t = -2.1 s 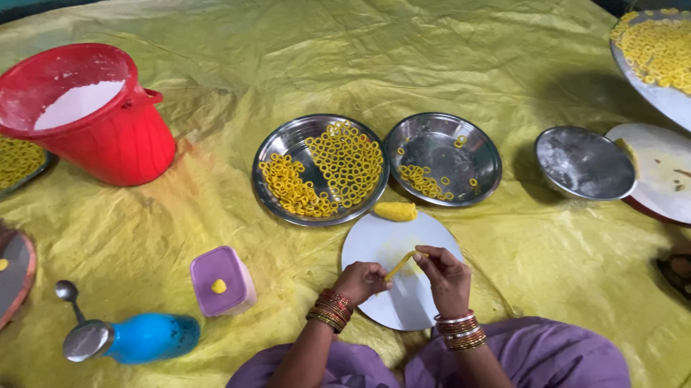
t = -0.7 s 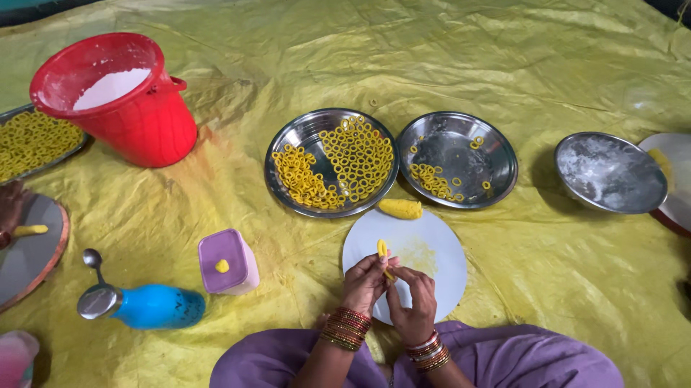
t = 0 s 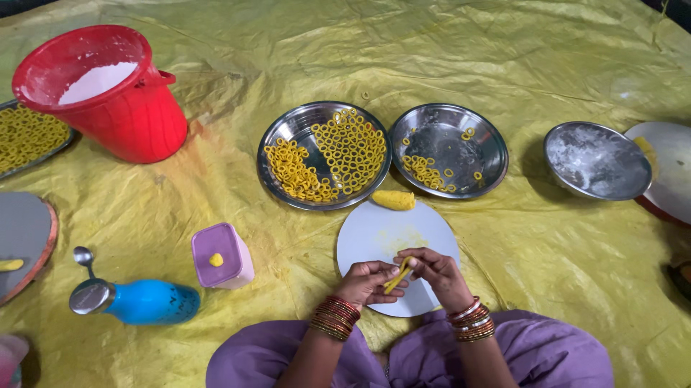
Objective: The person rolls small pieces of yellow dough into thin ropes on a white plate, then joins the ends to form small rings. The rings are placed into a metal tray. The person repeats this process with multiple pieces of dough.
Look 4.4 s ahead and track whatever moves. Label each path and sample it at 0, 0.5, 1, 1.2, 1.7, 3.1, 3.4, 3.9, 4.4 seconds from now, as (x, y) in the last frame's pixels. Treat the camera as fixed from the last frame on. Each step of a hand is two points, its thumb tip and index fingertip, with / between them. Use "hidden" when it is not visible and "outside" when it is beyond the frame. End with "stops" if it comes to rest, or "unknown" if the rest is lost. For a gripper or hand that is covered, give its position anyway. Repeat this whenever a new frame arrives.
thin yellow dough rope: (398, 276) (402, 263) (397, 260) (409, 256) (418, 252) (422, 249) (427, 247) (415, 258) (417, 258)
left hand: (394, 270)/(399, 273) (390, 271)/(394, 264) (382, 265)/(377, 242) (355, 260)/(351, 240) (353, 258)/(348, 243) (345, 282)/(352, 246) (354, 280)/(353, 246) (350, 271)/(352, 255) (353, 278)/(354, 247)
right hand: (411, 262)/(400, 255) (422, 257)/(415, 254) (412, 259)/(406, 252) (417, 261)/(414, 250) (379, 277)/(413, 244) (393, 256)/(433, 236) (400, 248)/(438, 228) (369, 276)/(395, 251) (375, 249)/(414, 226)

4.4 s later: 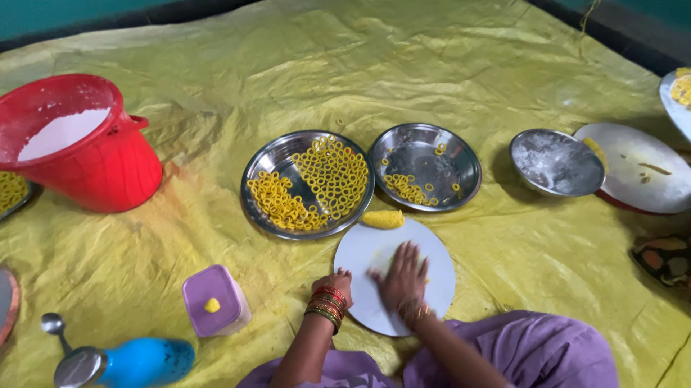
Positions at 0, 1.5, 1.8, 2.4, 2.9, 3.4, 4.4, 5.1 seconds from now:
thin yellow dough rope: (410, 274) (417, 260) (397, 284) (413, 261) stops
left hand: (350, 302)/(347, 270) (350, 297)/(351, 268) (346, 294)/(348, 265) (359, 292)/(341, 258) (363, 291)/(346, 258) (363, 291)/(346, 257) (362, 291)/(345, 256) (333, 295)/(325, 272)
right hand: (371, 270)/(406, 243) (393, 249)/(427, 226) (366, 312)/(395, 277) (537, 330)/(553, 279) outside outside outside (383, 287)/(402, 255)

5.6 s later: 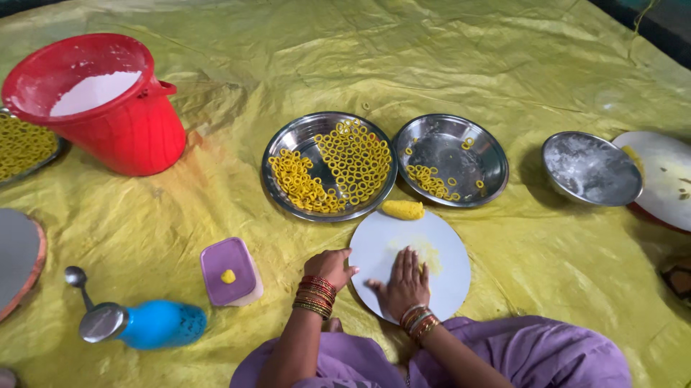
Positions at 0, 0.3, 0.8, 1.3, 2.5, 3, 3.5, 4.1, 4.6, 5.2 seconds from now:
thin yellow dough rope: (426, 269) (422, 274) (416, 277) (406, 282) (407, 258) (408, 257) (404, 265) (407, 270) (417, 269) (419, 268)
left hand: (358, 269)/(348, 249) (356, 269)/(347, 251) (358, 271)/(347, 252) (354, 271)/(345, 253) (348, 271)/(338, 252) (355, 277)/(348, 258) (359, 288)/(353, 268) (358, 294)/(348, 268) (360, 284)/(352, 258) (355, 286)/(348, 263)
right hand: (374, 274)/(408, 247) (379, 261)/(417, 239) (368, 279)/(402, 251) (357, 299)/(384, 267) (377, 281)/(409, 248) (378, 269)/(414, 242) (371, 291)/(406, 260) (378, 300)/(412, 267) (396, 292)/(433, 267) (399, 293)/(436, 265)

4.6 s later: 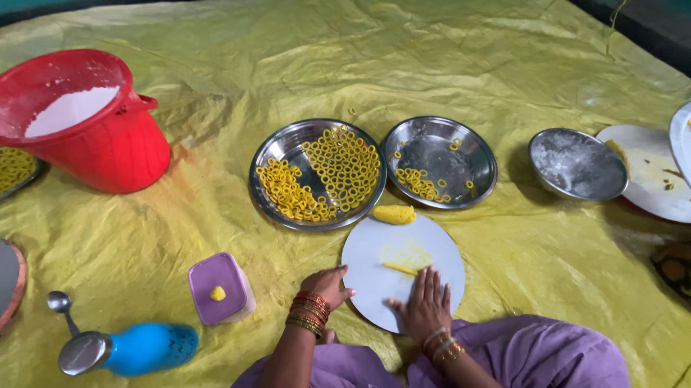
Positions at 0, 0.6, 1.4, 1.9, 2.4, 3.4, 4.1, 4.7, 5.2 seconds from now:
thin yellow dough rope: (410, 272) (413, 272) (408, 281) (411, 279) (407, 286) (420, 268) (413, 292) (409, 297) (419, 274)
left hand: (354, 292)/(344, 266) (348, 294)/(340, 271) (347, 289)/(335, 266) (345, 275)/(334, 259) (338, 262)/(328, 250) (334, 264)/(324, 254) (337, 265)/(327, 254) stops
right hand: (391, 297)/(425, 269) (394, 298)/(429, 267) (402, 315)/(425, 282) (358, 286)/(389, 253) (351, 298)/(386, 264) (384, 260)/(420, 232) (368, 313)/(401, 276) (364, 323)/(395, 284) (367, 271)/(401, 243)

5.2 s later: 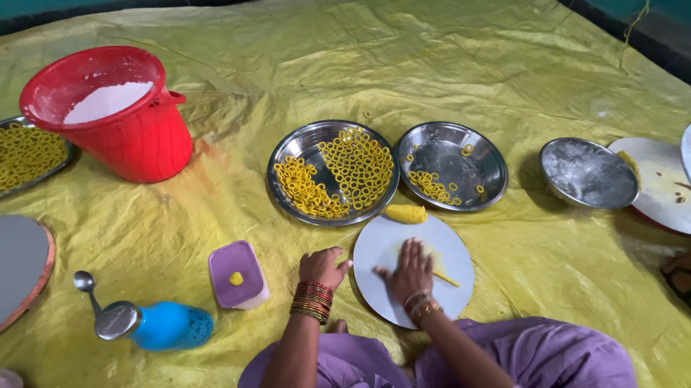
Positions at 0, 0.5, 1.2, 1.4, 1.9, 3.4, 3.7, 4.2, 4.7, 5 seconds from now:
thin yellow dough rope: (428, 271) (416, 277) (399, 295) (408, 279) (401, 283) (425, 250) (417, 271) (415, 280) (423, 244) (420, 246)
left hand: (351, 262)/(341, 252) (353, 264)/(342, 253) (352, 266)/(342, 254) (353, 266)/(342, 253) (353, 270)/(343, 258) (371, 285)/(367, 263) (373, 283)/(368, 263) (369, 285)/(364, 262) (364, 288)/(363, 261) (363, 288)/(360, 264)
right hand: (377, 266)/(410, 240) (363, 279)/(394, 248) (361, 316)/(388, 278) (381, 276)/(415, 249) (372, 293)/(397, 258) (412, 248)/(446, 230) (405, 293)/(438, 267) (403, 314)/(435, 284) (392, 258)/(424, 233) (391, 259)/(422, 234)

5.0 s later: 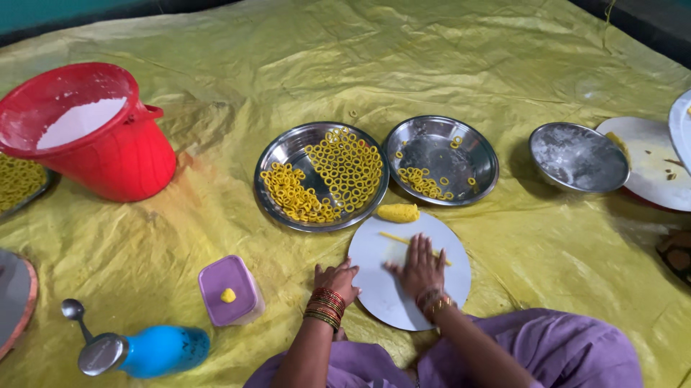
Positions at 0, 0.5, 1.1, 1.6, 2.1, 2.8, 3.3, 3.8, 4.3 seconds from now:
thin yellow dough rope: (416, 246) (410, 266) (408, 274) (403, 277) (398, 285) (398, 283) (396, 288) (407, 284) (411, 277)
left hand: (359, 292)/(356, 267) (360, 291)/(356, 268) (345, 283)/(347, 280) (341, 276)/(346, 262) (345, 270)/(347, 266) (347, 270)/(347, 263) stops
right hand: (387, 261)/(417, 234) (382, 299)/(409, 267) (356, 291)/(374, 255) (345, 297)/(368, 256) (344, 309)/(364, 270) (359, 299)/(383, 261) (360, 315)/(383, 276) (372, 315)/(401, 277) (378, 300)/(406, 266)

